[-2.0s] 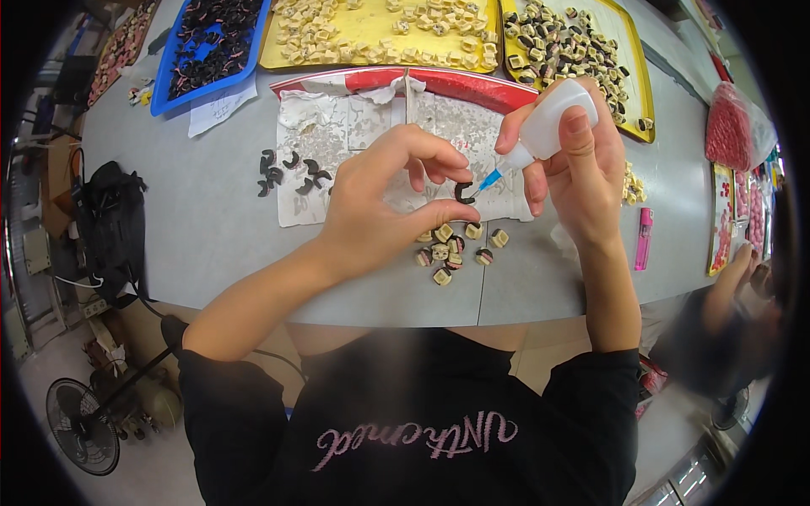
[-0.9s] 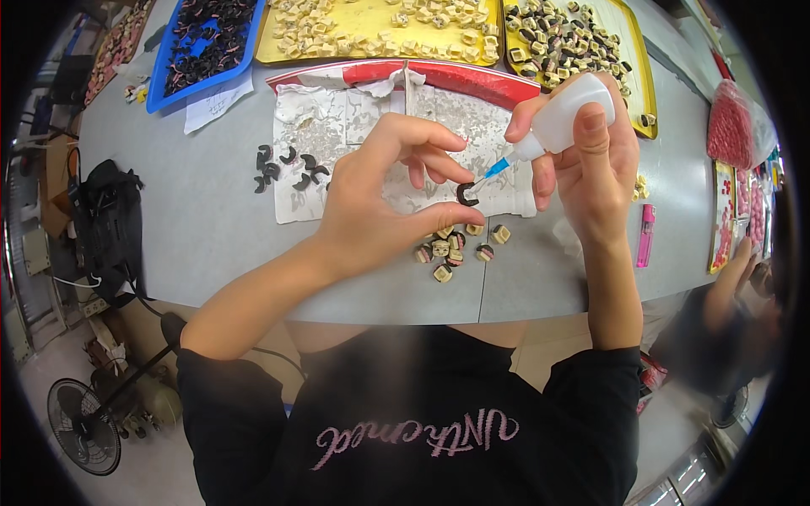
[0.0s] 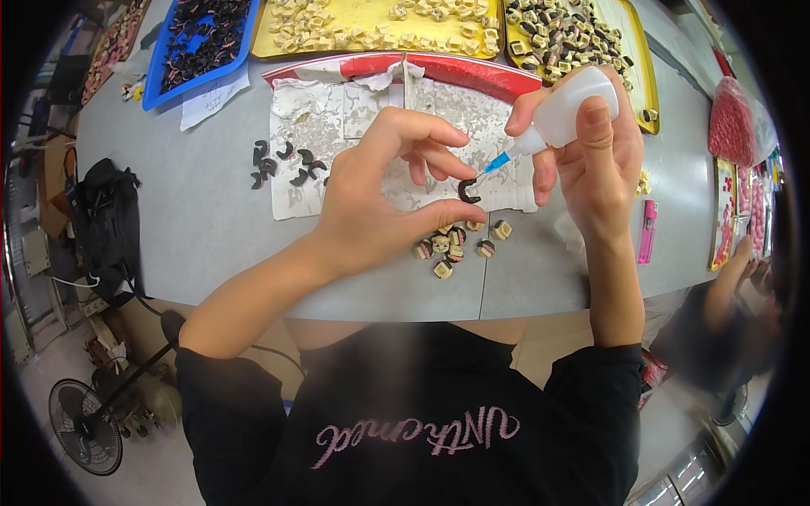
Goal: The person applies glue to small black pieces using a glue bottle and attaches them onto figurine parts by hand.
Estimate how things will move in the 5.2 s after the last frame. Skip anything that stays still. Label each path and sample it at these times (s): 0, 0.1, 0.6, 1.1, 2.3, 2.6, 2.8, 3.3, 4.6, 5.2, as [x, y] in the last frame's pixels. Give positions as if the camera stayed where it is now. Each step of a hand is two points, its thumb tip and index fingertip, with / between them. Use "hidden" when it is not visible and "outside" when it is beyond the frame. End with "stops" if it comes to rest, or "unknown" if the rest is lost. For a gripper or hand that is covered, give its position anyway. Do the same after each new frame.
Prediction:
white glue bottle with blue nozzle: [571, 111] [571, 111] [573, 109] [529, 125] [458, 130] stops
black C-shaped hair piece: hidden hidden hidden [369, 120] [438, 160] [432, 155] [435, 160] [455, 202] [463, 223] [462, 218]
cream figurine head: hidden hidden hidden hidden [465, 153] [454, 150] [450, 158] [468, 201] [475, 222] [472, 216]
right hand: [607, 92]/[564, 97] [609, 91]/[561, 94] [610, 89]/[562, 94] [521, 139]/[537, 104] [484, 161]/[480, 129] [465, 170]/[472, 139] [465, 175]/[464, 147] [468, 208]/[480, 147] [475, 216]/[473, 155] [471, 241]/[453, 199]

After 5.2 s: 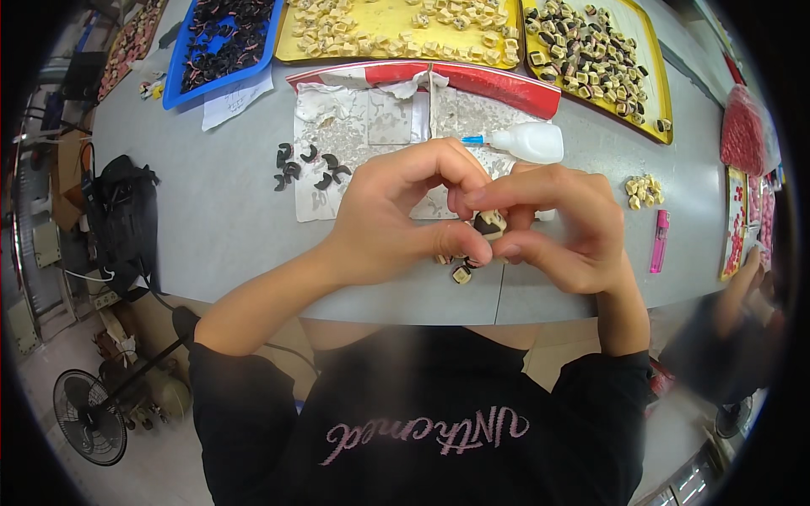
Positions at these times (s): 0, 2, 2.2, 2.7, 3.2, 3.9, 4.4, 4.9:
white glue bottle with blue nozzle: [528, 142] [618, 105] [598, 118] [583, 137] [582, 138] [588, 139] [594, 142] [592, 146]
black C-shaped hair piece: hidden [467, 178] [471, 181] [474, 193] [476, 196] [478, 198] stops
left hand: [486, 268]/[482, 201] [482, 205]/[476, 166] [485, 211]/[475, 149] [486, 222]/[477, 163] [487, 222]/[475, 162] [482, 226]/[469, 157] [492, 237]/[474, 165] [485, 237]/[469, 167]
right hand: [492, 248]/[477, 207] [656, 91]/[607, 67] [646, 109]/[596, 90] [620, 133]/[575, 100] [617, 137]/[572, 103] [625, 140]/[577, 104] [632, 152]/[584, 107] [625, 160]/[584, 114]

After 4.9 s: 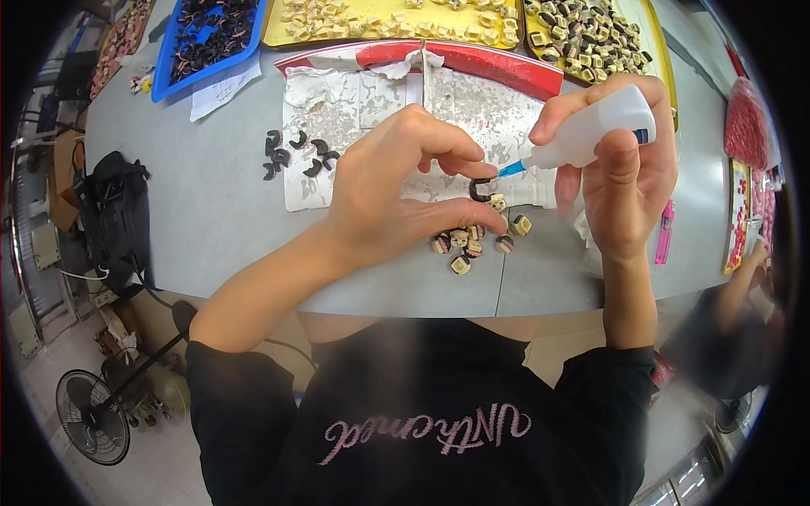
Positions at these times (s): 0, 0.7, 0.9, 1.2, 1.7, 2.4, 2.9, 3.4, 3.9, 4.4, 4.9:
white glue bottle with blue nozzle: [599, 128] [599, 131] [598, 131] [602, 132] [614, 97] [509, 122] stops
black C-shaped hair piece: [477, 190] [478, 191] [478, 191] [476, 191] [431, 151] [444, 163] [450, 163] [455, 159] [452, 148] [456, 178] [484, 205]
cream figurine head: hidden hidden hidden hidden hidden hidden [616, 124] [488, 141] [473, 144] [474, 178] [495, 204]
left hand: [484, 224]/[466, 150] [483, 226]/[467, 152] [484, 226]/[469, 152] [482, 224]/[466, 153] [465, 199]/[388, 111] [469, 207]/[420, 141] [476, 200]/[428, 136] [480, 198]/[428, 123] [474, 181]/[413, 113] [468, 202]/[428, 151] [480, 227]/[488, 171]
right hand: [638, 141]/[590, 93] [638, 142]/[595, 91] [638, 145]/[592, 93] [640, 145]/[597, 94] [582, 98]/[614, 66] [642, 181]/[651, 154] [618, 134]/[611, 119] [491, 163]/[496, 135] [486, 161]/[492, 136] [483, 184]/[490, 151] [494, 213]/[502, 135]

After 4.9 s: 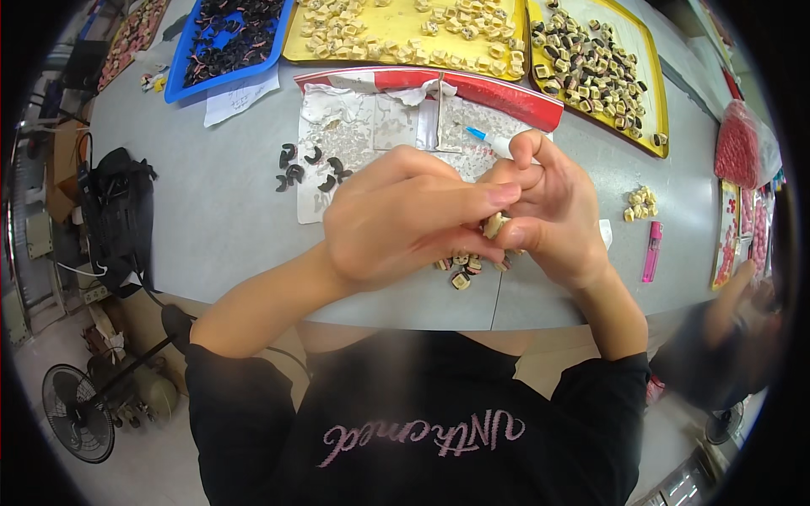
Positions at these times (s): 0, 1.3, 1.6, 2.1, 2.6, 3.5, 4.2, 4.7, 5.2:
black C-shaped hair piece: [487, 226] [510, 246] [509, 243] [525, 238] [502, 225] [496, 203] hidden hidden hidden
cream figurine head: [497, 226] [521, 245] [519, 245] [533, 235] [514, 229] [506, 205] hidden hidden hidden
left hand: [482, 246]/[495, 197] [490, 265]/[503, 214] [488, 250]/[500, 227] [500, 259]/[512, 226] [469, 254]/[508, 206] [490, 218]/[505, 198] [255, 75]/[246, 70] [317, 138]/[296, 132] [303, 137]/[288, 149]
right hand: [496, 234]/[506, 163] [509, 285]/[513, 233] [503, 280]/[514, 229] [514, 266]/[516, 210] [488, 249]/[496, 202] [491, 213]/[498, 184] [540, 160]/[554, 132] [535, 126]/[546, 111] [530, 123]/[533, 115]

